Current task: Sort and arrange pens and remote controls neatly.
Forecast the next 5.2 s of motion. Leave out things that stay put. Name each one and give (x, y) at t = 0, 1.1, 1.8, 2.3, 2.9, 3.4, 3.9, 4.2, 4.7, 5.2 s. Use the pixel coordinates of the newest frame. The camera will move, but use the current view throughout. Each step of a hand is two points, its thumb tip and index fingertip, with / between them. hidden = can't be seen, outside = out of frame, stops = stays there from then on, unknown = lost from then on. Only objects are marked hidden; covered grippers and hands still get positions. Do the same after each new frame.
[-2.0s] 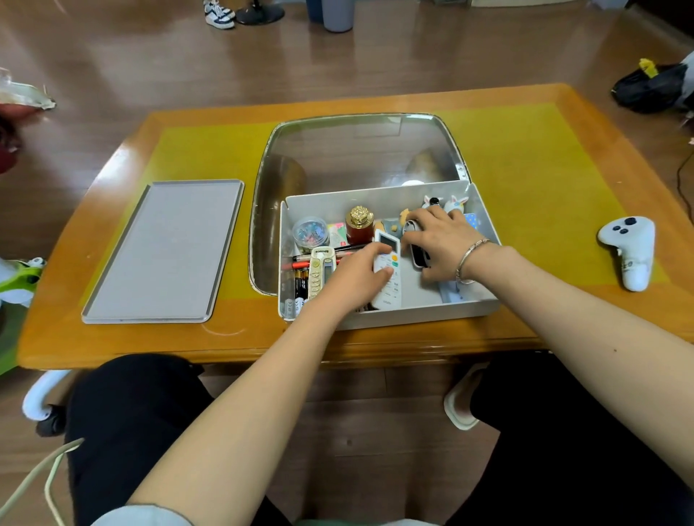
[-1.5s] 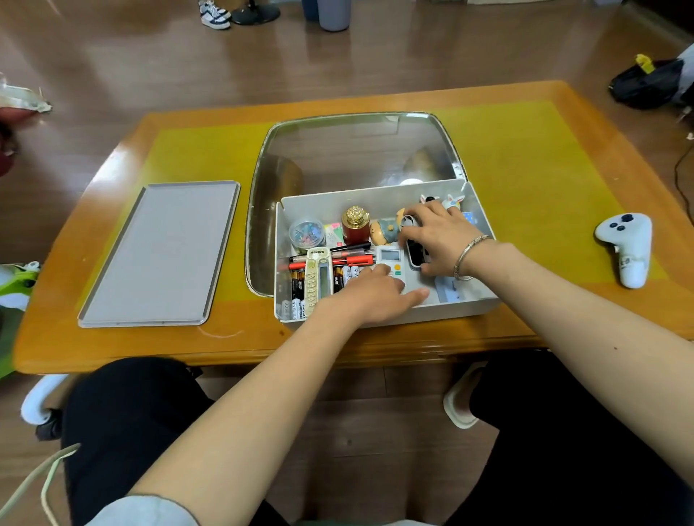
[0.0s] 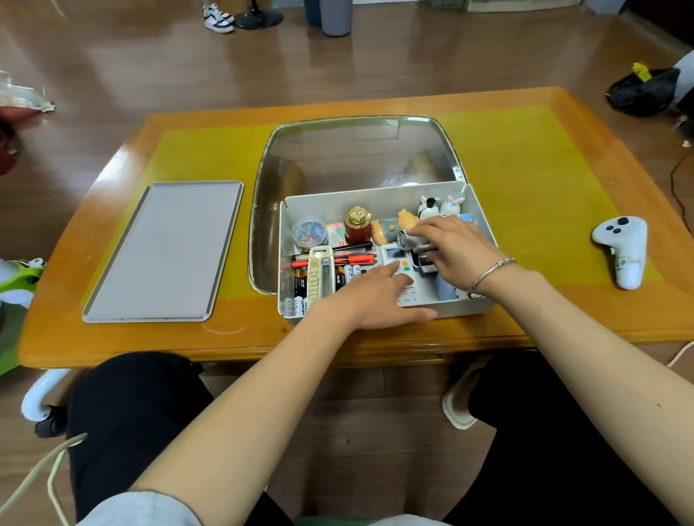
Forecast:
beige remote control with display: (320, 275) (363, 254) (360, 247) (323, 246) (339, 259) (334, 262) (373, 277) stops
black and lilac stapler: (427, 262) (448, 261) stops
left hand: (432, 311)/(408, 277) (356, 269)/(359, 228) (356, 245)/(357, 240) (319, 243)/(317, 238) (334, 247)/(325, 267) (331, 251)/(322, 270) (374, 266)/(360, 286) (374, 270)/(353, 280) (339, 257)/(332, 252) (320, 258)/(322, 252)
right hand: (431, 249)/(408, 227) (384, 242)/(379, 222) (377, 269)/(375, 243) (376, 324)/(382, 311) (383, 281)/(375, 281) (375, 285)/(372, 283) (405, 264)/(392, 268) (410, 266)/(398, 264) (400, 269)/(391, 263) (380, 264)/(363, 245)

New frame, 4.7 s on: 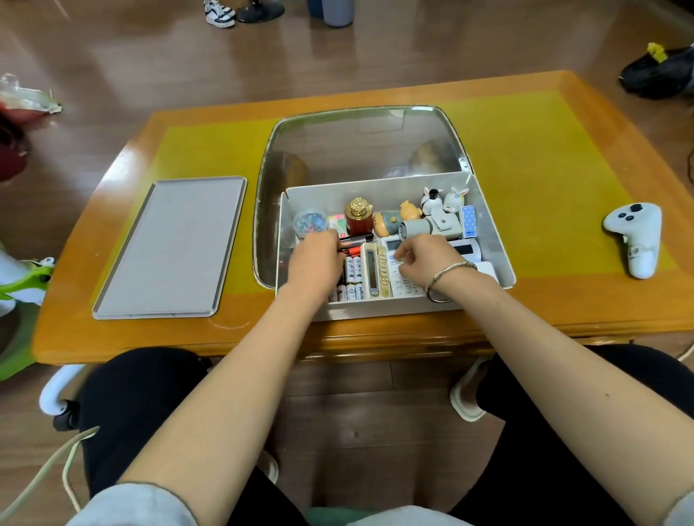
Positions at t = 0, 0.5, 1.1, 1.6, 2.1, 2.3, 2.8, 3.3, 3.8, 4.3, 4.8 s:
red pen: (352, 251) (342, 252) (344, 240) (342, 236) (332, 238) stops
black and clear pen: (348, 241) (343, 238) (329, 247) stops
left hand: (342, 250)/(336, 246) (324, 252)/(325, 246) (319, 237)/(322, 230) (319, 254)/(322, 245) (330, 256)/(324, 250) (332, 258)/(325, 251) (333, 256)/(327, 239) (382, 270)/(370, 267) (387, 272)/(372, 264) (398, 307)/(381, 269) (411, 267)/(407, 243)
right hand: (405, 262)/(396, 256) (385, 256)/(367, 238) (387, 249)/(374, 234) (387, 239)/(371, 229) (376, 241)/(364, 230) (376, 241)/(364, 232) (411, 233)/(393, 229) (422, 272)/(408, 272) (458, 233)/(446, 228) (461, 225)/(471, 204) (468, 213)/(469, 198)

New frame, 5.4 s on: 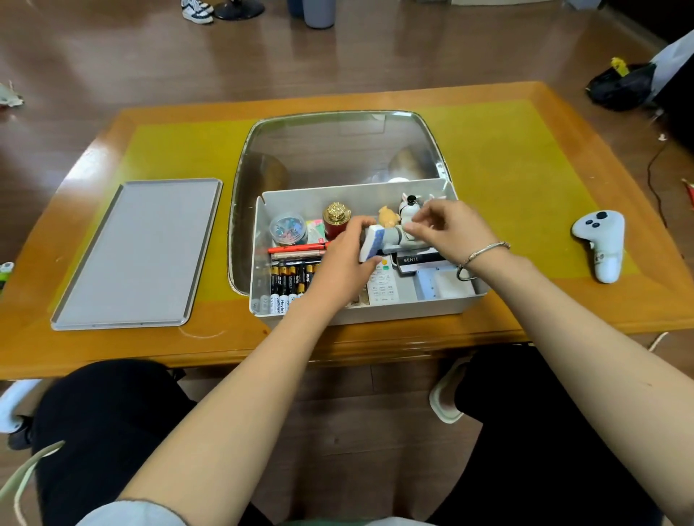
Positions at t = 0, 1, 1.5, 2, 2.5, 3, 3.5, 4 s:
small blue patterned box: (372, 243) (368, 251) (416, 274) (411, 288) stops
grey pocket microscope: (402, 235) (402, 235) (402, 235) (402, 235) (402, 235) (402, 235) (401, 231) (384, 232)
black and lilac stapler: (424, 259) (424, 259) hidden hidden hidden (418, 258) (418, 259) (420, 224)
left hand: (383, 258)/(376, 224) (381, 267)/(361, 230) (382, 268)/(382, 246) (367, 277)/(387, 279) (371, 281)/(399, 284) (373, 270)/(388, 259) (388, 245)/(381, 221) (380, 237)/(369, 228)
right hand: (403, 229)/(411, 225) (379, 235)/(384, 239) (399, 255)/(417, 258) (406, 293)/(411, 279) (412, 279)/(401, 271) (431, 246)/(422, 240) (429, 261)/(428, 247) (429, 235)/(430, 218)

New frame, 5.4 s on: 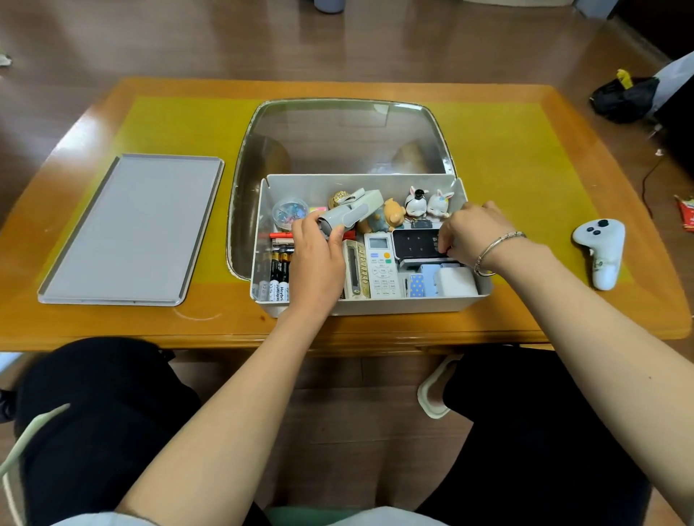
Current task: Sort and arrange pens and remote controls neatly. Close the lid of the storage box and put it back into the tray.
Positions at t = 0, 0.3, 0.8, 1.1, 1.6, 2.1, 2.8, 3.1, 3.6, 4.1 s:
grey pocket microscope: (351, 213) (351, 213) (352, 213) (359, 214) (390, 229) (406, 224) (433, 234) (419, 235) (424, 238) (431, 242)
left hand: (335, 222)/(319, 209) (335, 222)/(321, 209) (337, 222)/(321, 210) (340, 224)/(327, 210) (367, 240)/(362, 212) (375, 226)/(379, 222) (403, 248)/(410, 228) (384, 233)/(392, 217) (248, 197)/(249, 185) (205, 261)/(199, 236)
right hand: (455, 243)/(439, 248) (436, 255)/(419, 254) (412, 282)/(413, 273) (407, 281)/(411, 270) (397, 251)/(393, 209) (425, 222)/(421, 216) (460, 231)/(444, 219) (447, 245)/(416, 224) (406, 250)/(389, 222) (374, 250)/(394, 228)

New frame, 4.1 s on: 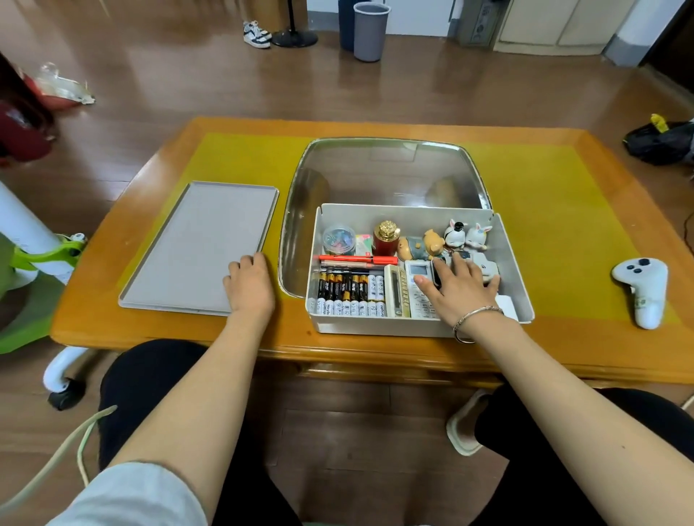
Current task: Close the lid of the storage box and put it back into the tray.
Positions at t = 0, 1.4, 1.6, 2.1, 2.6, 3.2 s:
grey storage box lid: (204, 247) (396, 126) (436, 128) (438, 163) (418, 253) (413, 264)
left hand: (259, 277)/(256, 254) (340, 94)/(370, 67) (372, 80)/(399, 54) (316, 170)/(298, 147) (323, 236)/(309, 230) (323, 247)/(308, 240)
right hand: (417, 276)/(434, 257) (489, 163)/(533, 136) (508, 164)/(518, 154) (538, 170)/(534, 175) (499, 250)/(513, 247) (497, 263)/(512, 258)

